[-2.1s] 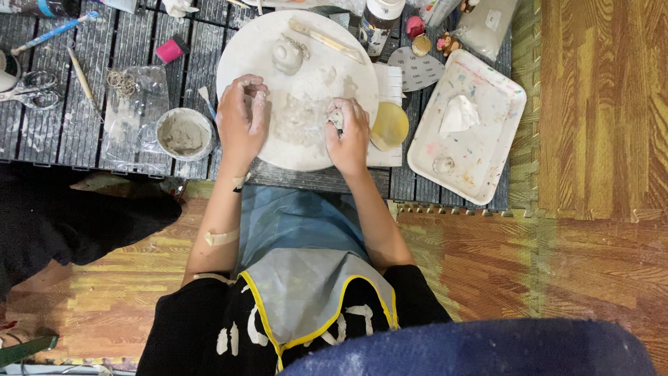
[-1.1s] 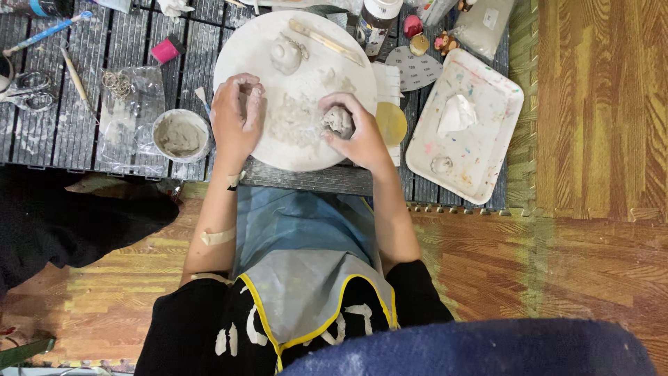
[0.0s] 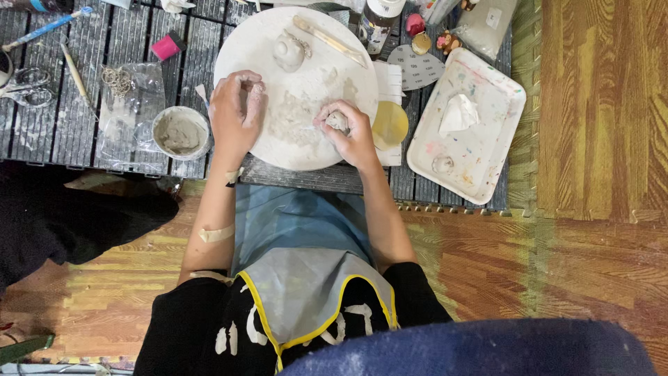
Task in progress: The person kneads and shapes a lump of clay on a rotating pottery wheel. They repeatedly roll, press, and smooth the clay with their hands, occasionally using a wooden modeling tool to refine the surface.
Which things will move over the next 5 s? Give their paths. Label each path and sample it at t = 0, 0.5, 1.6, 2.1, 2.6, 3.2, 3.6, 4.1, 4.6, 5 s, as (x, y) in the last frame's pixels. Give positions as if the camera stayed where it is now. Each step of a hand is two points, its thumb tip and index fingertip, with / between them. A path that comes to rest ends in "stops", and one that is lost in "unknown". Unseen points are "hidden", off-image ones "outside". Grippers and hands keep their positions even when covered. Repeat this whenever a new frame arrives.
lump of gray clay: (337, 122) (336, 122) (333, 124) (335, 141) (319, 112) (341, 124) (336, 132) (307, 132) (298, 129) (308, 127)
left hand: (261, 89)/(257, 80) (260, 88)/(257, 81) (261, 92)/(257, 84) (261, 90)/(257, 83) (267, 94)/(262, 86) (352, 149)/(348, 109) (344, 135)/(346, 115) (316, 144)/(310, 105) (179, 91)/(237, 44) (194, 88)/(260, 49)
right hand: (324, 127)/(324, 119) (330, 132)/(325, 117) (331, 138)/(328, 102) (321, 141)/(327, 126) (305, 107)/(319, 107) (428, 95)/(404, 58) (437, 97)/(400, 59) (359, 102)/(356, 81) (282, 131)/(294, 124) (312, 110)/(310, 89)

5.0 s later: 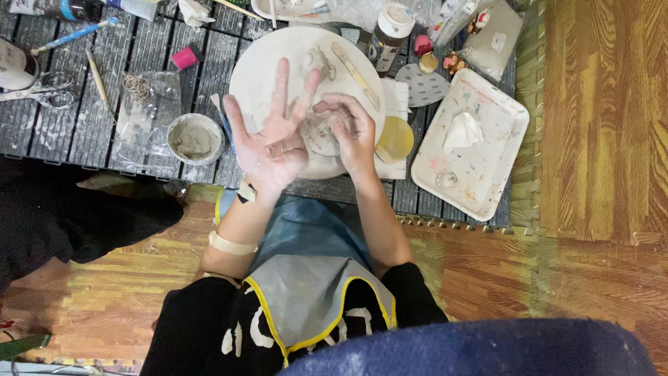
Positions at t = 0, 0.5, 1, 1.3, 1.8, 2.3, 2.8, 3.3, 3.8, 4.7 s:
lump of gray clay: (323, 135) (343, 135) (323, 142) (322, 139) (339, 137) (341, 141) (324, 139) (327, 135) (338, 137) (334, 144)
left hand: (219, 94)/(283, 60) (246, 102)/(315, 83) (232, 97)/(279, 116) (232, 99)/(283, 118) (241, 109)/(299, 120) (256, 109)/(317, 121) (278, 109)/(289, 132) (287, 122)/(289, 135) (308, 121)/(305, 120) (325, 134)/(320, 133)
right hand: (327, 119)/(326, 99) (342, 119)/(344, 114) (315, 161)/(322, 127) (309, 148)/(316, 116) (337, 132)/(336, 112) (337, 132)/(340, 125) (313, 150)/(318, 118) (314, 137)/(330, 126) (324, 137)/(329, 121) (334, 134)/(336, 130)

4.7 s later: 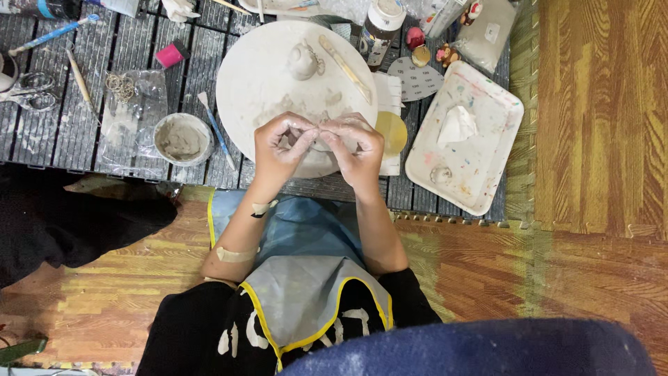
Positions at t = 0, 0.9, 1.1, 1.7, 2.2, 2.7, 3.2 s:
lump of gray clay: (325, 142) (324, 142) (325, 141) (321, 136) (322, 135) (317, 134) (308, 139)
left hand: (316, 132)/(311, 131) (319, 136)/(308, 130) (319, 133)/(311, 130) (274, 128)/(279, 120) (325, 152)/(326, 116) (331, 158)/(315, 114) (252, 124)/(267, 113)
right hand: (325, 132)/(326, 128) (331, 141)/(329, 133) (332, 140)/(328, 132) (307, 147)/(319, 113) (369, 120)/(369, 95) (349, 123)/(344, 115) (296, 144)/(297, 121)

